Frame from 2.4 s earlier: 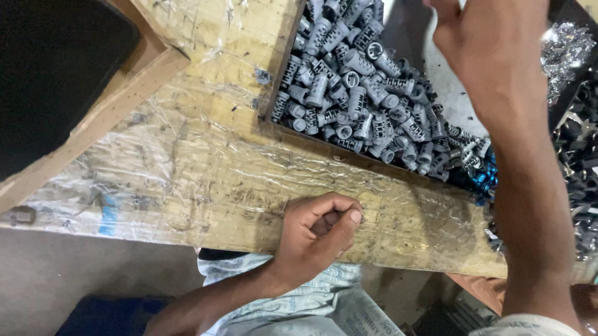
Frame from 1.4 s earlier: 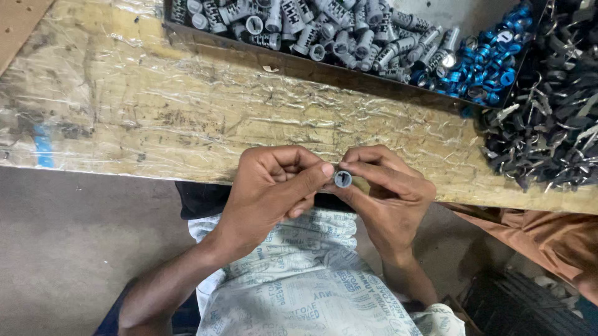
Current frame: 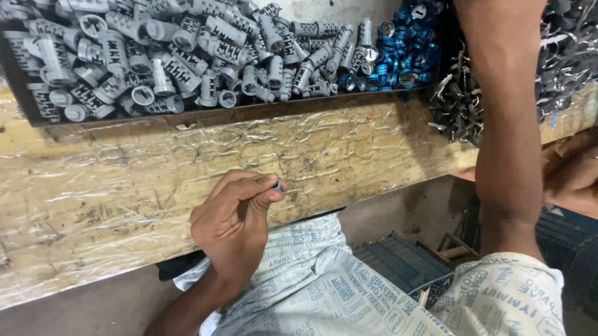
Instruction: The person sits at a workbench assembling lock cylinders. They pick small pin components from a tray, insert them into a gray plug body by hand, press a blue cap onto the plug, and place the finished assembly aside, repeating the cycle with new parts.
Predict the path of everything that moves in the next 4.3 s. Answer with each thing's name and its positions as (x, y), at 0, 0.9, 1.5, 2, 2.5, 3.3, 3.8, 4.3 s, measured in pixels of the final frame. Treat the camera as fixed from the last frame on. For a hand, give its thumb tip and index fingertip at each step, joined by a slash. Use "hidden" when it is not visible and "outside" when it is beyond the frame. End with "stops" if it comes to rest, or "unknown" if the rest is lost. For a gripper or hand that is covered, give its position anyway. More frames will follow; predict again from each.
gray lock plug: (277, 186) (279, 187) (276, 186) (298, 229) (313, 219) (294, 193) (259, 213) (262, 221)
blue lock cap: hidden hidden hidden (302, 226) (315, 218) (300, 194) (266, 212) (267, 220)
pair of black-headed keys on a ring: hidden hidden hidden hidden hidden (417, 167) (324, 206) (301, 224)
left hand: (273, 185)/(272, 178) (279, 187)/(277, 181) (277, 184)/(272, 179) (295, 223)/(292, 215) (322, 214)/(329, 206) (303, 191)/(293, 187) (268, 208)/(262, 194) (262, 225)/(265, 207)
right hand: outside/(468, 0) outside outside (305, 236)/(310, 216) (306, 223)/(320, 216) (403, 172)/(424, 176) (306, 211)/(309, 203) (303, 236)/(307, 223)

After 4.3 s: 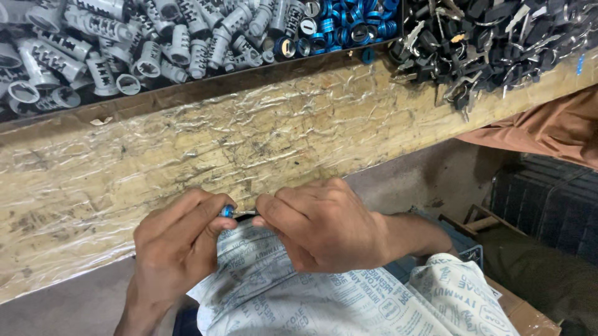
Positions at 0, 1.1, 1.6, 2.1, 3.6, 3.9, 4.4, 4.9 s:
gray lock plug: (221, 213) (256, 143) (250, 166) (249, 162) (233, 160) stops
blue lock cap: (228, 211) hidden (255, 163) (253, 159) (245, 157) stops
pair of black-headed keys on a ring: (250, 214) (295, 145) (276, 151) (273, 148) (263, 147) stops
blue lock cap: (367, 56) (394, 49) hidden hidden hidden hidden hidden hidden
small metal pin component: hidden hidden hidden hidden hidden (237, 200) (263, 182) (266, 179)
left hand: (227, 216)/(226, 197) (259, 180)/(288, 150) (242, 160)/(237, 148) (236, 158)/(233, 150) (192, 166)/(195, 169) (219, 196)/(228, 196) (244, 187)/(247, 184) (250, 189)/(248, 190)
right hand: (264, 225)/(265, 212) (404, 45)/(402, 47) outside unknown

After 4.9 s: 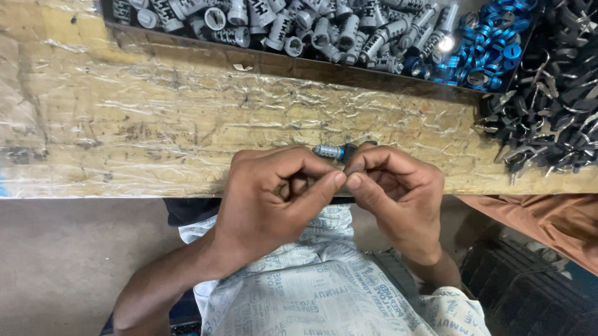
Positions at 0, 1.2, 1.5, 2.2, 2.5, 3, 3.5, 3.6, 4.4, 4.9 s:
small metal pin component: (345, 175) hidden hidden hidden (310, 146) (322, 151) (323, 159) (317, 158) hidden hidden
left hand: (339, 180)/(335, 180) (285, 157)/(286, 162) (278, 150)/(279, 153) (280, 142)/(278, 145) (297, 143)/(303, 145) (311, 150)/(318, 144) (309, 157)/(317, 152) (303, 156)/(312, 153) (314, 155)/(317, 155) (323, 159)/(322, 161)

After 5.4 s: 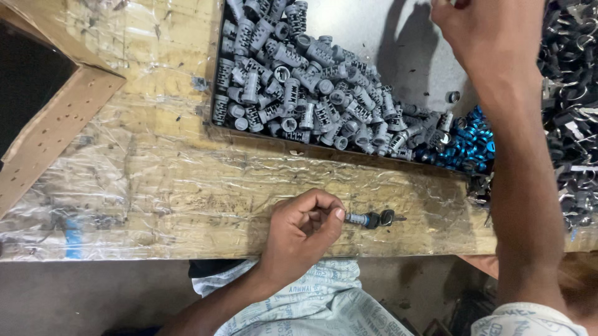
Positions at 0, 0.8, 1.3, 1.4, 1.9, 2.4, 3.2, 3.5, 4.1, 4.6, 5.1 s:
gray lock plug: (355, 218) (355, 218) (355, 218) (355, 218) (355, 218) (355, 218) (355, 218) (355, 218) (355, 218) (355, 218) (404, 177)
blue lock cap: (365, 220) (365, 220) (365, 220) (365, 220) (365, 220) (365, 220) (365, 220) (365, 220) (365, 220) (365, 220) (410, 184)
pair of black-headed keys on a ring: (382, 218) (382, 218) (382, 218) (382, 218) (382, 218) (382, 218) (382, 218) (382, 218) (382, 218) (382, 218) (420, 210)
gray lock plug: hidden (366, 224) (357, 236) (353, 241) (357, 243) (320, 212) (329, 214) (367, 244) (356, 246) (346, 248) (333, 230)
blue lock cap: hidden hidden hidden hidden hidden hidden hidden (378, 245) (365, 290) (351, 246) (338, 228)
left hand: (341, 215)/(339, 219) (350, 221)/(359, 232) (347, 235)/(348, 235) (345, 239)/(343, 239) (367, 257)/(357, 238) (314, 211)/(315, 204) (327, 215)/(330, 208) (357, 240)/(360, 236) (359, 289)/(357, 273) (356, 245)/(357, 244) (336, 228)/(341, 224)
right hand: (447, 1)/(448, 1) (365, 229)/(380, 213) (352, 239)/(362, 221) (352, 242)/(364, 225) (351, 242)/(367, 232) (471, 117)/(472, 109) unknown

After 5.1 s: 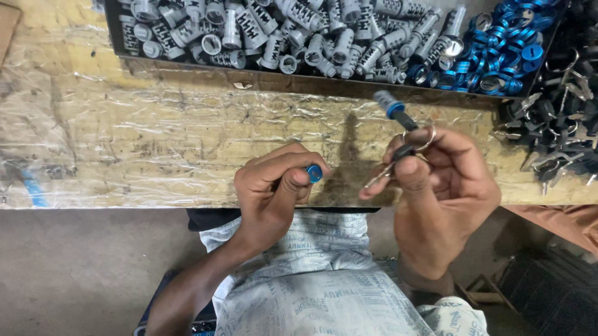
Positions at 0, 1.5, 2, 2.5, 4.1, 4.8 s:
gray lock plug: (385, 100) (378, 205) hidden hidden hidden hidden
blue lock cap: (395, 109) (387, 193) hidden hidden hidden hidden
pair of black-headed keys on a ring: (408, 143) (375, 170) hidden hidden hidden hidden
gray lock plug: (307, 175) (354, 164) hidden hidden hidden hidden
blue lock cap: (314, 173) (362, 166) hidden hidden hidden hidden
small metal pin component: hidden hidden hidden hidden (304, 144) (338, 175)
left hand: (305, 171)/(323, 168) (341, 186)/(344, 187) (319, 170)/(342, 186) (328, 162)/(345, 166) (296, 144)/(304, 147) (322, 177)/(326, 176)
right hand: (400, 161)/(413, 144) (405, 177)/(399, 166) unknown

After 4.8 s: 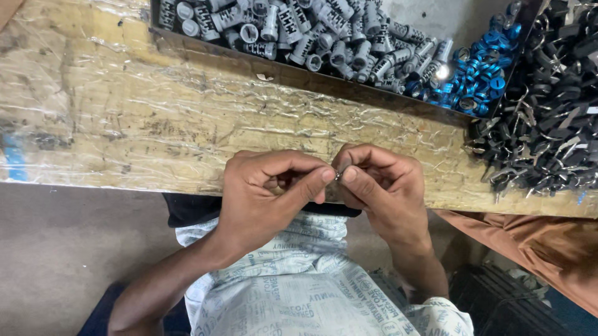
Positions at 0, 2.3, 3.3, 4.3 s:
small metal pin component: (338, 175) hidden (336, 168) (323, 173)
left hand: (327, 174)/(329, 173) (309, 138)/(313, 145) (321, 166)/(333, 163) (312, 169)/(322, 165)

